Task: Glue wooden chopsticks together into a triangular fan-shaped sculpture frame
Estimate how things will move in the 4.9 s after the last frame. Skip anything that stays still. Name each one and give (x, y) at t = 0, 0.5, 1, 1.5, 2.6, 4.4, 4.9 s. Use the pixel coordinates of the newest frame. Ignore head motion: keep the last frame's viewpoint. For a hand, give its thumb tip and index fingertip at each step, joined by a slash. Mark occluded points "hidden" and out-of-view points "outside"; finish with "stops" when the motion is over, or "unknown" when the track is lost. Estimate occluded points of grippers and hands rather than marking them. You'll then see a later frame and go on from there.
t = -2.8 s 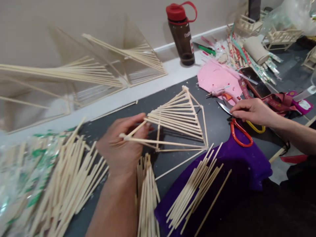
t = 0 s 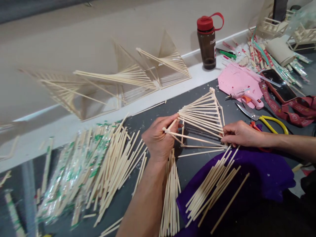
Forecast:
right hand: (221, 141)/(227, 142) (224, 141)/(229, 143) (223, 140)/(229, 143) (223, 139)/(230, 143) (222, 135)/(230, 142) (263, 99)/(261, 96) (251, 98)/(256, 100)

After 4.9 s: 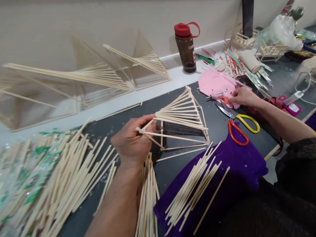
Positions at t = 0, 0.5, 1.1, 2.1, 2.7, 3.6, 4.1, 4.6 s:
pink hot glue gun: (227, 99) (245, 100) (230, 135) (219, 138) (215, 139) (217, 141) (227, 92) (218, 102)
right hand: (229, 100)/(233, 102) (253, 102)/(246, 104) (238, 142)/(232, 130) (235, 142)/(228, 131) (233, 141)/(225, 131) (235, 143)/(226, 134) (233, 96)/(234, 81) (219, 117)/(214, 117)

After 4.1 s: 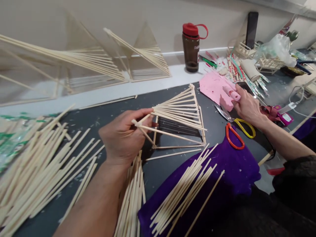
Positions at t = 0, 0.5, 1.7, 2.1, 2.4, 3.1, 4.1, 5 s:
fan-shaped chopstick sculpture frame: (177, 118) (177, 119) (177, 120) (177, 120) (177, 120) (177, 120) (179, 121) (173, 123)
pink hot glue gun: (229, 96) (224, 103) stops
left hand: (152, 115)/(155, 110) (153, 114)/(154, 110) (153, 115)/(154, 110) (152, 114)/(154, 110) (153, 115)/(154, 111) (154, 116)/(153, 110) (152, 119)/(152, 115) (143, 123)/(143, 118)
right hand: (233, 101)/(235, 87) (218, 120)/(213, 119) (204, 137)/(202, 137) (203, 137)/(203, 139) (203, 136)/(203, 139) (201, 136)/(204, 140) (200, 138)/(205, 143) (199, 139)/(201, 145)

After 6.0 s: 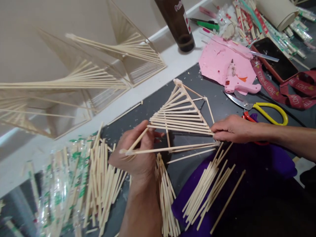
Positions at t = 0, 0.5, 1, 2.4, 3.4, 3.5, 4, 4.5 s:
fan-shaped chopstick sculpture frame: (178, 120) (181, 121) (183, 122) (181, 121) (155, 138) (162, 134) (179, 125) (181, 118)
left hand: (151, 128)/(149, 121) (151, 128)/(149, 123) (152, 129)/(148, 123) (123, 146)/(131, 134) (64, 126)/(63, 126) (81, 123)/(80, 123) (118, 111)/(119, 110) (123, 102)/(126, 105)
right hand: (214, 137)/(220, 140) (212, 136)/(220, 142) (213, 137)/(220, 143) (213, 137)/(212, 140) (225, 115)/(226, 121) (224, 118)/(224, 123) (221, 121)/(223, 126) (222, 125)/(224, 129)

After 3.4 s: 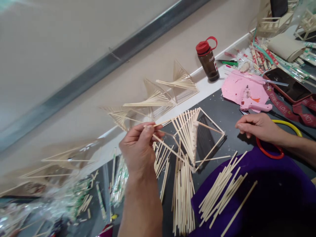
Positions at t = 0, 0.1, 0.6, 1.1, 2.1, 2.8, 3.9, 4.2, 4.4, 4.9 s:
fan-shaped chopstick sculpture frame: (190, 137) (194, 135) (205, 131) (206, 126) (208, 124) stops
left hand: (156, 125)/(153, 125) (161, 124)/(159, 124) (175, 119)/(174, 119) (177, 114)/(177, 116) (188, 154)/(192, 151) (192, 169)/(199, 170) (219, 199)/(219, 184) (214, 210)/(215, 194) (213, 228)/(216, 214) (183, 225)/(183, 210)
right hand: (238, 126)/(238, 131) (237, 128)/(237, 133) (235, 131)/(237, 135) (235, 134)/(238, 138) (216, 134)/(216, 135) (218, 188)/(228, 189) (247, 154)/(251, 154) (241, 155)/(240, 151) (238, 179)/(229, 163) (234, 178)/(228, 168)

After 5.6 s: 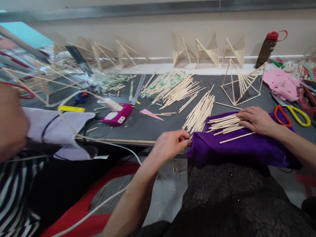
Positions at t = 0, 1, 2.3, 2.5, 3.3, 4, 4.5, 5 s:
bunch of wooden chopsticks: (200, 113) (187, 101) (185, 99) stops
single wooden chopstick: hidden hidden (196, 112) (196, 112) (236, 83) (239, 75) (239, 74) (238, 73)
left hand: (189, 141)/(189, 143) (177, 107)/(178, 107) (195, 112)/(194, 115) (193, 112)/(194, 116) (238, 98)/(231, 102) (228, 112)/(225, 115) (182, 106)/(182, 108) (191, 119)/(190, 120)
right hand: (239, 122)/(236, 117) (239, 122)/(235, 118) (238, 122)/(235, 118) (238, 122)/(235, 118) (247, 58)/(247, 65) (242, 50)/(245, 55) unknown

